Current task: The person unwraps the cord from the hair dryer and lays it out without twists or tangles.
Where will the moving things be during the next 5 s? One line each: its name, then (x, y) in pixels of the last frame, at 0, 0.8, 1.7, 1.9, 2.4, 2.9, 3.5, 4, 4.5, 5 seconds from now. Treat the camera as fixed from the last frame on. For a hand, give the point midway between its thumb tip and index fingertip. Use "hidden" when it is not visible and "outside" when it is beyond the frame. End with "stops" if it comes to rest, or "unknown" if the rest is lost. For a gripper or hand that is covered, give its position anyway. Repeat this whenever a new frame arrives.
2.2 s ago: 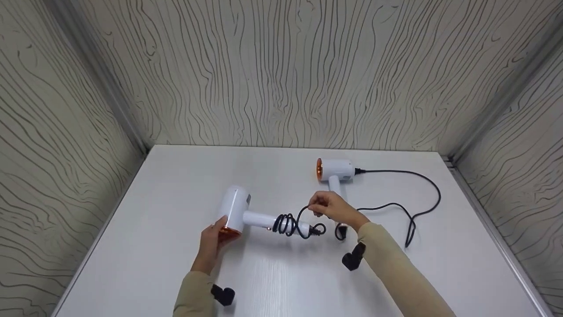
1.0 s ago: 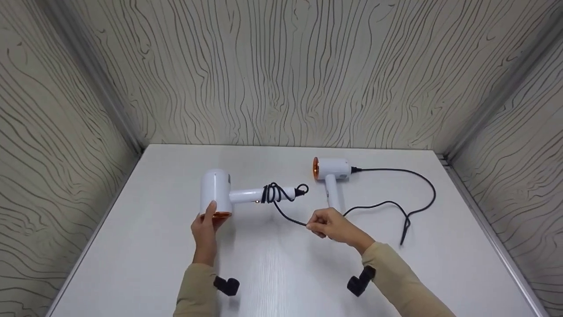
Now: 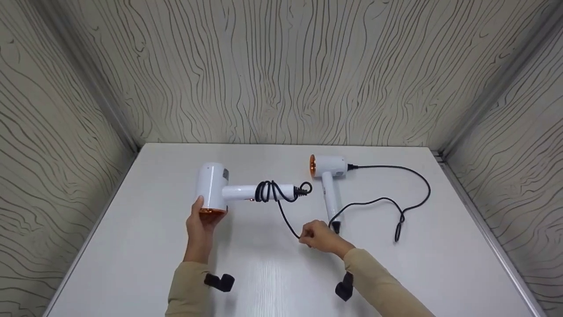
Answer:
white hair dryer with black cord: (236, 192) (233, 193) (231, 197) (234, 197) (240, 198) (242, 198) (244, 202) stops
left hand: (212, 202) (207, 202) (205, 206) (208, 206) (216, 206) (217, 207) (220, 208) (222, 211) (223, 214) (219, 214)
right hand: (308, 248) (315, 222) (316, 210) (316, 211) (310, 212) (298, 207) (286, 204) (299, 192) (308, 186) (312, 190)

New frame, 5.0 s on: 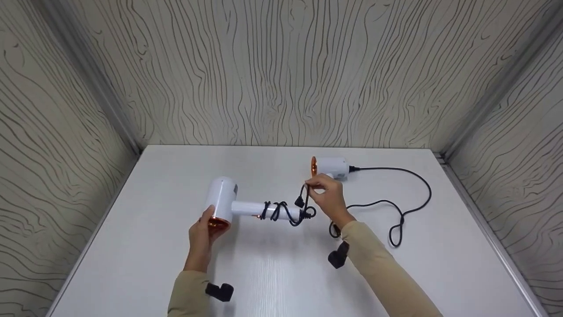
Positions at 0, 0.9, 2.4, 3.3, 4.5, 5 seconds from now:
white hair dryer with black cord: (244, 208) (230, 197) (239, 194) (242, 193) (244, 196) (241, 204)
left hand: (220, 215) (205, 209) (215, 205) (218, 203) (220, 205) (217, 208)
right hand: (313, 192) (318, 214) (309, 224) (298, 216) unknown

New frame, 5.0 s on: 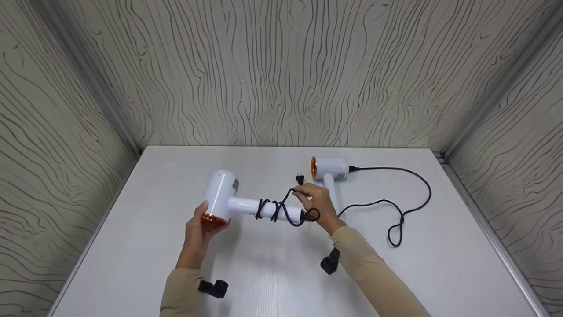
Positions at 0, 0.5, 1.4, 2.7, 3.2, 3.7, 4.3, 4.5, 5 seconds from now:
white hair dryer with black cord: (241, 204) (241, 210) (221, 196) (220, 190) (227, 189) (231, 192) (238, 193) stops
left hand: (217, 208) (218, 214) (196, 212) (194, 205) (201, 202) (205, 204) (213, 204) stops
right hand: (300, 200) (305, 195) (313, 204) (308, 218) (305, 225) (303, 225) (299, 219) (299, 216) (294, 208)

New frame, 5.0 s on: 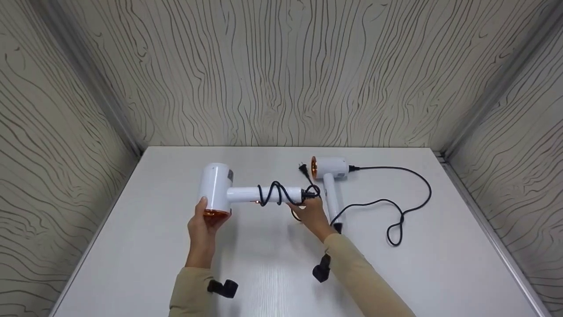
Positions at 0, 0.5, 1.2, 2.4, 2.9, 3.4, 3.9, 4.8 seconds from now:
white hair dryer with black cord: (240, 194) (239, 197) (242, 208) (223, 196) (216, 186) (217, 182) (215, 181) (212, 180)
left hand: (215, 204) (214, 205) (219, 210) (199, 211) (190, 203) (191, 197) (189, 197) (185, 196)
right hand: (294, 208) (301, 206) (305, 197) (308, 202) (296, 222) (282, 237) (278, 241) (285, 230)

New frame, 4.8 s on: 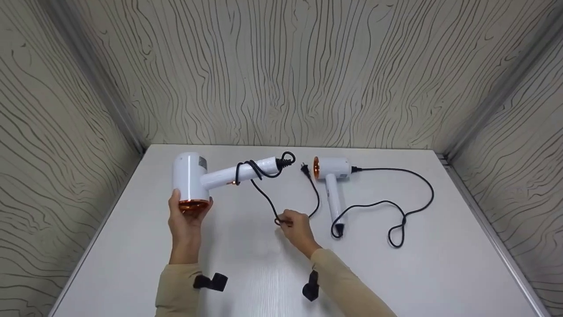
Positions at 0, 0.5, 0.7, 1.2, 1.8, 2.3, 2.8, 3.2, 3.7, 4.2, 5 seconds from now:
white hair dryer with black cord: (215, 179) (216, 179) (217, 178) (214, 179) (221, 180) (222, 180) (227, 181) (230, 182) (236, 185) (240, 188) (245, 195)
left hand: (188, 194) (188, 194) (189, 194) (187, 194) (193, 193) (193, 193) (199, 194) (202, 195) (209, 197) (213, 197) (219, 200)
right hand: (286, 229) (290, 233) (296, 233) (304, 236) (315, 229) (314, 227) (313, 224) (307, 216) (300, 202) unknown

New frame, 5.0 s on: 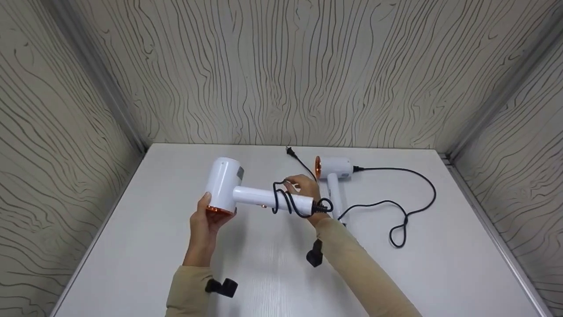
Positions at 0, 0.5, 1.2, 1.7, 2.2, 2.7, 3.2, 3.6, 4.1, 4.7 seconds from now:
white hair dryer with black cord: (247, 195) (247, 198) (247, 200) (248, 202) (247, 205) (244, 204) (239, 201) (234, 198) (226, 193) (218, 189)
left hand: (221, 200) (223, 201) (222, 202) (223, 205) (223, 207) (221, 210) (215, 209) (210, 209) (200, 206) (191, 203)
right hand: (292, 190) (294, 188) (301, 185) (306, 182) (309, 181) (311, 182) (312, 183) (315, 186) (316, 189) (324, 188)

